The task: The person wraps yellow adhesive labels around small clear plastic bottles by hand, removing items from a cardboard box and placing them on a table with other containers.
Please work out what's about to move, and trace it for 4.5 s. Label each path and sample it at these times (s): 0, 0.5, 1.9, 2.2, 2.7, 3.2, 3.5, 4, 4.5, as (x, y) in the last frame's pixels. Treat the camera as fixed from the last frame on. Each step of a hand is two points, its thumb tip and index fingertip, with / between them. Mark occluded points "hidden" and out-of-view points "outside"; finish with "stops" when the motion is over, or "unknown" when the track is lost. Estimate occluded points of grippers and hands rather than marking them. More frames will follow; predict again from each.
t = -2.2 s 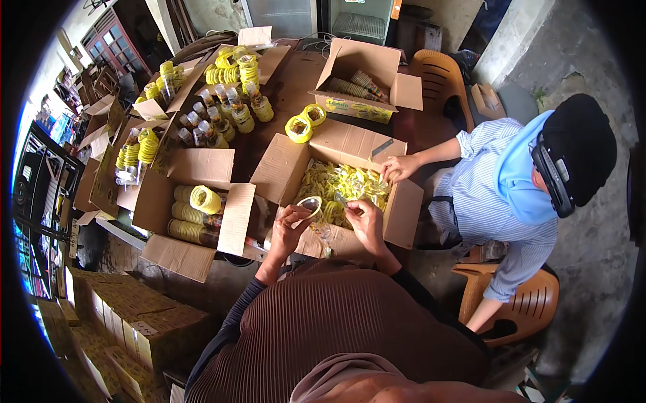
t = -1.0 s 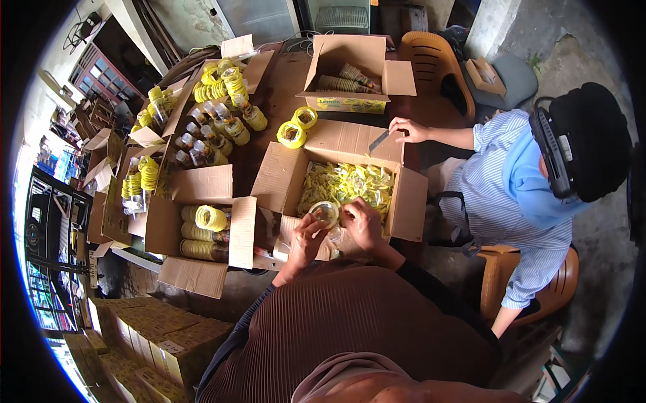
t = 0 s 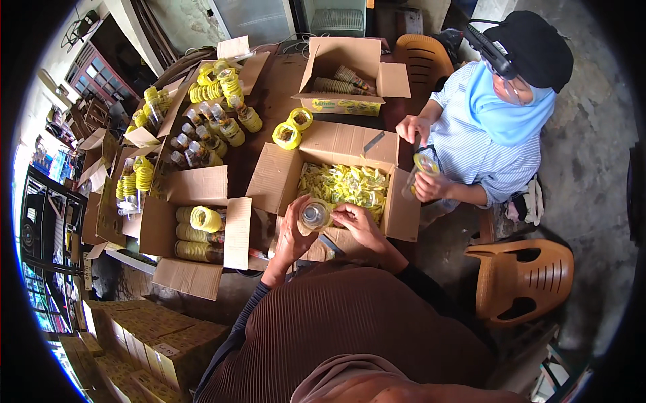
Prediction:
clear plastic cup with yellow rim: (315, 216) (310, 229) (278, 234) (286, 240) (289, 239) (280, 249) (279, 250) (309, 243) (416, 276)
left hand: (319, 225)/(306, 195) (314, 230)/(311, 208) (274, 231)/(259, 217) (283, 238)/(269, 224) (288, 237)/(273, 221) (278, 246)/(263, 232) (276, 247)/(261, 235) (311, 245)/(294, 223) (345, 249)/(337, 217)
right hand: (333, 212)/(332, 212) (334, 219)/(332, 220) (330, 229)/(330, 220) (340, 226)/(337, 219) (330, 258)/(328, 247) (332, 251)/(330, 248) (330, 248)/(329, 246) (340, 240)/(341, 224) (417, 292)/(421, 276)

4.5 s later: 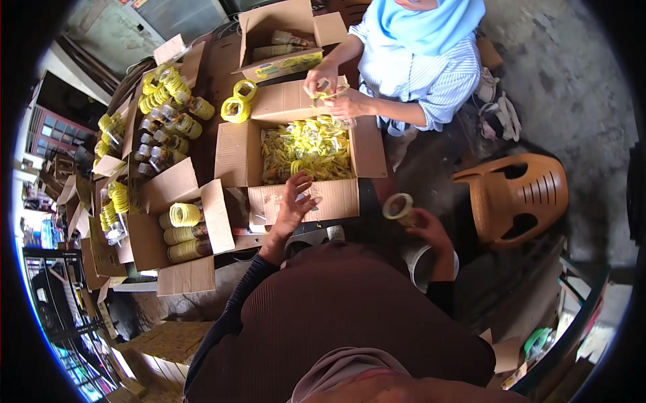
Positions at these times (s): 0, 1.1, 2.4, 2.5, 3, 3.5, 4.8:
clear plastic cup with yellow rim: (402, 211) (399, 267) (220, 199) (194, 204) (157, 209) (179, 213) (180, 215)
left hand: (320, 199)/(303, 171) (268, 230)/(269, 219) (231, 210)/(214, 199) (206, 210)/(185, 204) (173, 203)/(144, 211) (188, 207)/(162, 211) (271, 190)/(265, 178)
right hand: (407, 226)/(407, 209) (396, 273)/(409, 267) (307, 203)/(307, 198) (312, 200)/(311, 194) (322, 190)/(320, 184) (321, 189)/(319, 182) (303, 191)/(303, 180)

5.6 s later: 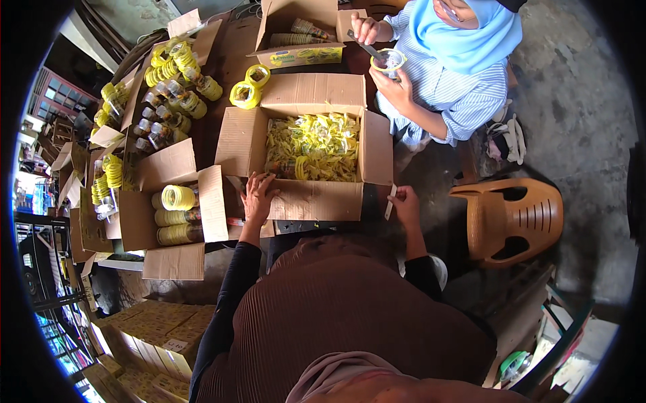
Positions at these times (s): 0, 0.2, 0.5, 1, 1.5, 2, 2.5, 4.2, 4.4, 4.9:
clear plastic cup with yellow rim: hidden hidden (294, 167) (294, 167) (289, 161) (294, 163) (308, 154) (290, 179) (268, 181) (301, 177)
flat metal knife blade: (391, 201) (381, 214) hidden hidden hidden hidden hidden hidden hidden hidden
left hand: (279, 190)/(273, 174) (278, 189)/(273, 173) (281, 190)/(275, 174) (281, 188)/(275, 172) (291, 186)/(275, 159) (310, 172)/(294, 140) (294, 170)/(277, 144) (306, 193)/(298, 169) (289, 187)/(269, 165) (315, 188)/(299, 152)
right hand: (387, 194)/(395, 188) (380, 203)/(388, 196) (380, 194)/(388, 189) (317, 170)/(319, 164) (296, 163)/(301, 161) (296, 166)/(302, 161) (318, 152)/(325, 153) (321, 150)/(325, 147) (340, 134)/(344, 133) (302, 154)/(296, 151)

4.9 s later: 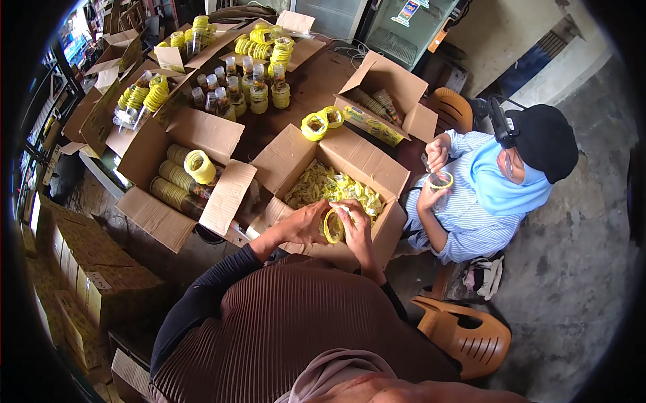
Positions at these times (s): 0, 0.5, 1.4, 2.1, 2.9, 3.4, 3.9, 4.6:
left hand: (328, 240)/(332, 203) (334, 237)/(332, 214) (330, 241)/(331, 213) (335, 250)/(335, 234) (323, 231)/(318, 196) (329, 248)/(329, 211) (329, 241)/(329, 217) (319, 236)/(315, 203)
right hand: (337, 207)/(333, 202) (371, 199)/(362, 203) (342, 217)/(349, 212) (342, 224)/(348, 220) (360, 210)/(363, 207) (330, 219)/(336, 215) (332, 215)/(338, 215) (350, 210)/(354, 212)

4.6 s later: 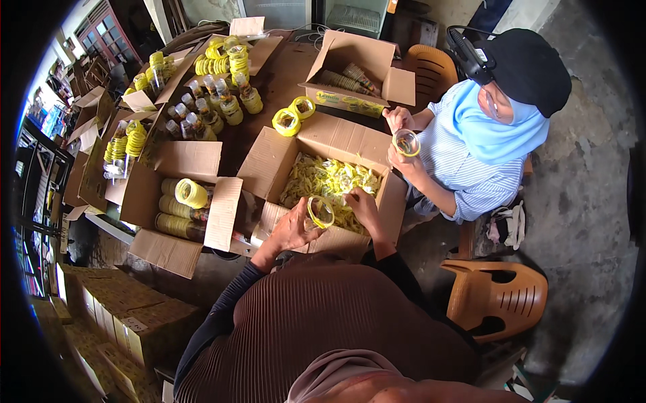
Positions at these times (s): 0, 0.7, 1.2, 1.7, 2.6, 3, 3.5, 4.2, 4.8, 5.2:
clear plastic cup with yellow rim: (318, 215) (316, 221) (320, 218) (310, 207) (312, 223) (308, 235) (291, 236) (292, 227) (316, 229) (317, 231)
left hand: (319, 229)/(306, 197) (324, 238)/(311, 210) (323, 234)/(313, 209) (312, 218)/(299, 191) (315, 232)/(308, 209) (310, 245)/(306, 223) (301, 248)/(290, 223) (306, 237)/(294, 214) (324, 242)/(318, 214) (323, 244)/(321, 216)
right hand: (346, 194)/(352, 195) (318, 212)/(325, 207) (323, 201)/(327, 201) (346, 201)/(353, 200) (327, 210)/(326, 211) (322, 222)/(322, 223) (355, 217)/(355, 217) (368, 250)/(374, 250) (358, 261)/(359, 261) (367, 254)/(370, 253)

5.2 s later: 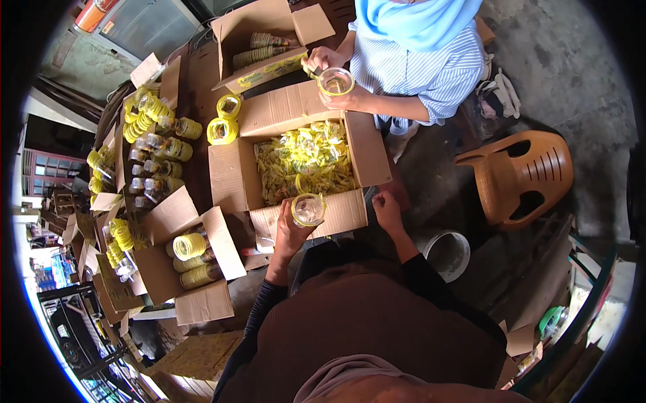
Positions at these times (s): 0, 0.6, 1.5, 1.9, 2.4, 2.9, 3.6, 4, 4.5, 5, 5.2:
clear plastic cup with yellow rim: (308, 211) (277, 211) (280, 204) (291, 203) (295, 191) (309, 187) (284, 182) (283, 186) (284, 182) (277, 186) (272, 192)
flat metal knife blade: (369, 195) hidden hidden hidden (381, 184) (334, 185) (306, 182) (300, 177) (289, 177) (296, 174) (290, 186)
left hand: (321, 218)/(303, 195) (290, 218)/(272, 199) (289, 214)/(274, 191) (298, 213)/(283, 189) (309, 196)/(295, 180) (323, 183)/(305, 174) (297, 178)/(285, 169) (294, 187)/(281, 176) (294, 193)/(260, 173) (285, 194)/(259, 175) (272, 194)/(261, 178)
right hand: (373, 198)/(376, 195) (372, 193)/(378, 196) (383, 186)/(384, 188) (381, 192)/(384, 190) (383, 191)/(386, 185) (337, 181)/(338, 178) (310, 181)/(308, 178) (303, 179)/(300, 173) (302, 188)/(298, 184) (302, 175)/(298, 170) (296, 186)/(290, 181)

